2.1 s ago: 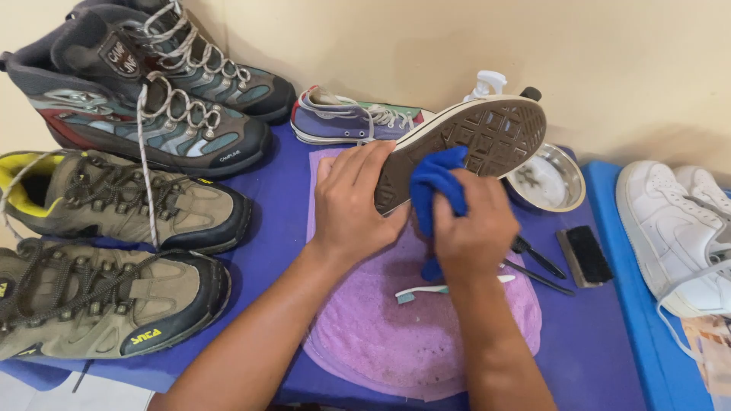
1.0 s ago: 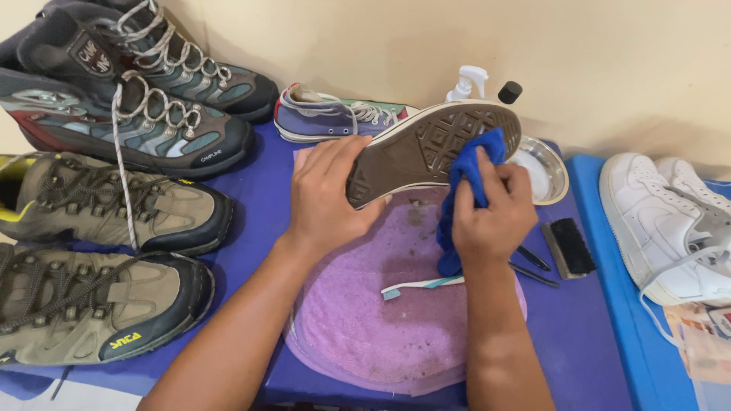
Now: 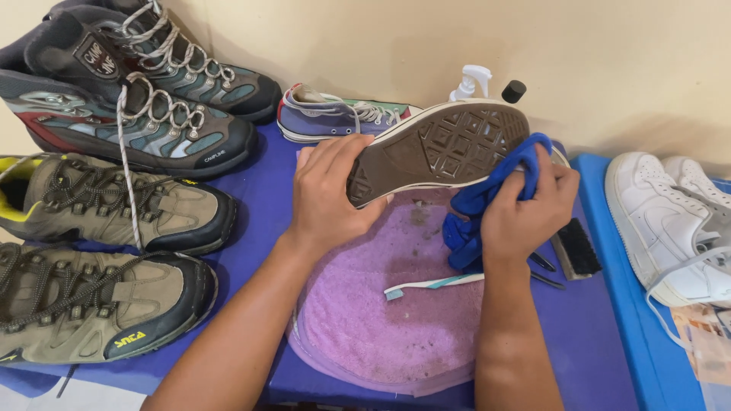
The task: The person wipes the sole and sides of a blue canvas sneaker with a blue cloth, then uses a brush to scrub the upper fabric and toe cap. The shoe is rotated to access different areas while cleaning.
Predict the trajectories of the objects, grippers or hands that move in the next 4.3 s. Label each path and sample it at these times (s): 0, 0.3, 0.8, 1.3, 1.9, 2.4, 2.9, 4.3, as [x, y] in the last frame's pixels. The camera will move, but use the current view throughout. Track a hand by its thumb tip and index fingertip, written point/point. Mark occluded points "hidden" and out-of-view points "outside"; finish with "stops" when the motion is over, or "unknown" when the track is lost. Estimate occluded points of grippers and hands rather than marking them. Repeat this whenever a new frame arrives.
blue cloth: [482, 196] [459, 183] [473, 188] [476, 196] [482, 199] [476, 199] [455, 171] [445, 191]
right hand: [526, 170]/[537, 146] [469, 182]/[469, 156] [501, 172]/[512, 143] [512, 167]/[511, 147] [531, 180]/[523, 159] [516, 173]/[505, 151] [461, 180]/[445, 161] [451, 185]/[462, 164]

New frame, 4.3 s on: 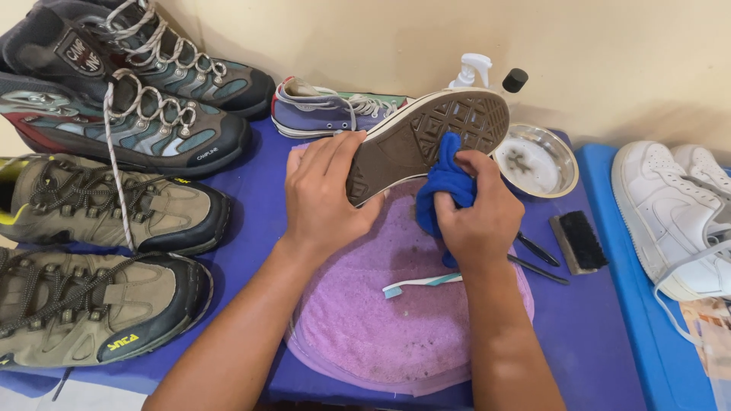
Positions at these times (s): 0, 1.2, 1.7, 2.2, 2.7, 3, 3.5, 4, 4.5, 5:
blue canvas high-top sneaker: [424, 139] [375, 121] [423, 170] [432, 192] [435, 180] [439, 183] [421, 180] [430, 172] [426, 156] [446, 160]
blue cloth: [443, 185] [485, 186] [532, 192] [479, 181] [488, 192] [518, 175] [433, 195] [459, 176] [437, 189] [471, 185]
left hand: [380, 185]/[364, 134] [332, 140]/[354, 143] [373, 181]/[384, 186] [393, 197]/[401, 197] [391, 190]/[393, 181] [398, 204]/[397, 184] [400, 200]/[400, 179] [396, 191]/[390, 187] [400, 196]/[396, 187] [409, 209]/[393, 169]
right hand: [450, 179]/[460, 157] [526, 193]/[529, 167] [550, 217]/[600, 171] [487, 201]/[492, 144] [498, 215]/[506, 163] [517, 192]/[561, 130] [437, 204]/[422, 166] [460, 186]/[469, 134] [447, 201]/[440, 162] [497, 165]/[487, 153]

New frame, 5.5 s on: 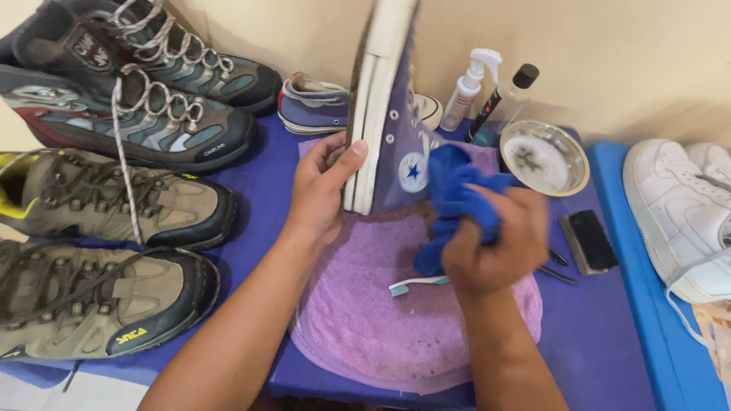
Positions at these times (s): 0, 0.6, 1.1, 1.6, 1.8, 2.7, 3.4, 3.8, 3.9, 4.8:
blue canvas high-top sneaker: [388, 114] [341, 97] [358, 99] [320, 105] [332, 105] [341, 113] [370, 127] [382, 129] [377, 133] [389, 138]
blue cloth: [457, 200] [419, 168] [398, 189] [403, 195] [397, 192] [699, 365] [655, 366] [610, 368] stops
left hand: [366, 144]/[359, 134] [361, 148]/[349, 143] [385, 167]/[355, 147] [372, 154]/[328, 123] [387, 162]/[329, 119] [370, 155]/[347, 143] [352, 151]/[377, 141] [352, 157]/[380, 149] [346, 153]/[381, 146] [340, 153]/[381, 149]
right hand: [474, 202]/[466, 193] [391, 205]/[390, 187] [404, 194]/[390, 179] [411, 186]/[406, 183] [402, 187]/[396, 184] [665, 324]/[662, 305] [527, 158]/[521, 154] [489, 178]/[482, 175] [491, 178]/[480, 172] [477, 187]/[474, 196]

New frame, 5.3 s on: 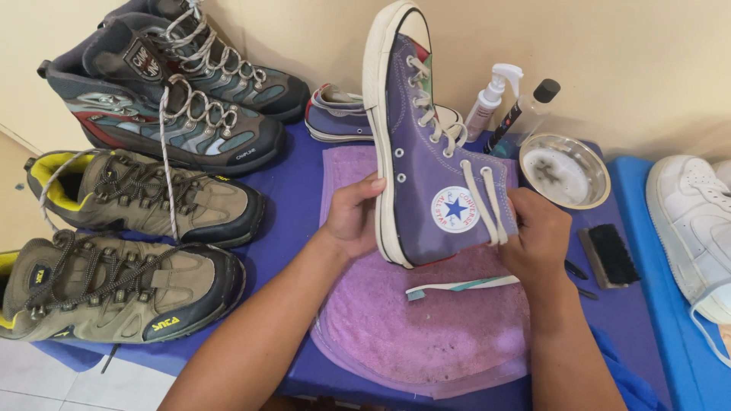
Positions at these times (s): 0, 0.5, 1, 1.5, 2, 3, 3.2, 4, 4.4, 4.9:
blue canvas high-top sneaker: [428, 160] [426, 159] [437, 160] [434, 146] [470, 196] [420, 187] [411, 170] [382, 197] [383, 207] [387, 211]
black long-handled brush: [574, 271] [574, 271] [574, 271] hidden hidden [536, 243] [543, 238] [606, 155] [586, 180] [571, 223]
left hand: [386, 183]/[412, 169] [388, 189]/[415, 174] [399, 198]/[421, 164] [418, 205]/[411, 149] [435, 264]/[405, 255] [423, 153]/[432, 134] [414, 124]/[417, 108] [382, 135]/[382, 129] [392, 149]/[389, 145] [393, 152]/[399, 154]
right hand: [505, 198]/[491, 208] [510, 195]/[494, 205] [525, 196]/[495, 192] [492, 205]/[511, 180] [591, 211]/[575, 205] [562, 273]/[560, 255] [563, 255]/[560, 247] [633, 181]/[623, 162] [621, 197]/[619, 176] [610, 222]/[603, 241]

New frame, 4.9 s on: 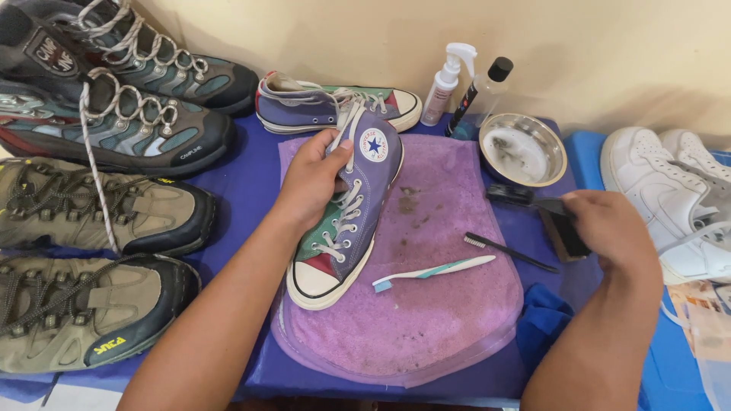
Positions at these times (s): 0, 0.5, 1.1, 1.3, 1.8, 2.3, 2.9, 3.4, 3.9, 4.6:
blue canvas high-top sneaker: [348, 203] [349, 207] [349, 210] [351, 210] [348, 209] [349, 210] [346, 211] [347, 212] [344, 216] [342, 219]
black long-handled brush: [531, 201] [497, 227] stops
wooden block brush with black bristles: [564, 235] [564, 235] [612, 157] [540, 137] [514, 137] [505, 141] [553, 121] [551, 103] [345, 175] [366, 174]
left hand: [350, 141]/[356, 142] [348, 142]/[356, 138] [350, 143]/[360, 140] [350, 143]/[358, 143] [349, 142]/[357, 143] [365, 153]/[358, 151] [362, 156]/[355, 148] [354, 153]/[360, 149] [350, 146]/[359, 145] [364, 157]/[369, 144]
right hand: [568, 197]/[562, 216] [551, 235]/[589, 207] [631, 157]/[657, 151] [548, 139]/[558, 116] [533, 139]/[537, 124] [516, 156]/[520, 154] [572, 128]/[596, 114] [580, 115]/[608, 92] [386, 196]/[371, 165] [373, 223]/[407, 137]

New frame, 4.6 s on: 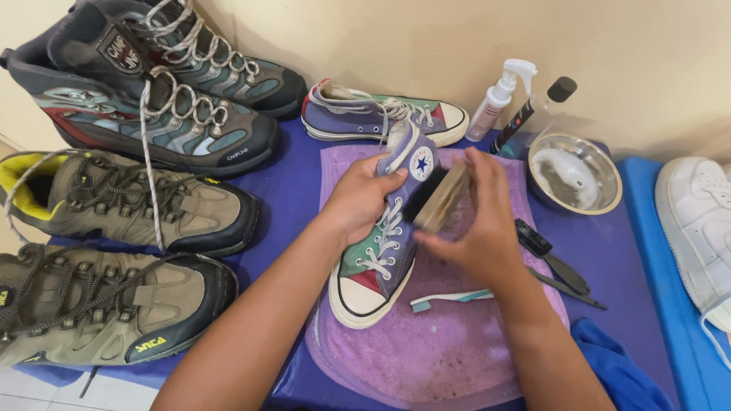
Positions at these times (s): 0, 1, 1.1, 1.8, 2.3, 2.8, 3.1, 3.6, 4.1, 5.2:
wooden block brush with black bristles: [439, 198] [444, 185] [424, 206] [421, 207] [404, 219] [613, 161] [582, 180] [583, 171] [580, 157] [449, 180]
right hand: [414, 239]/[460, 153] [415, 228]/[468, 145] [400, 246]/[445, 158] [397, 243]/[448, 157] [399, 245]/[442, 162] [563, 177]/[688, 129] [555, 180]/[634, 156] [569, 166]/[597, 154] [575, 165]/[592, 142] [414, 220]/[470, 149]

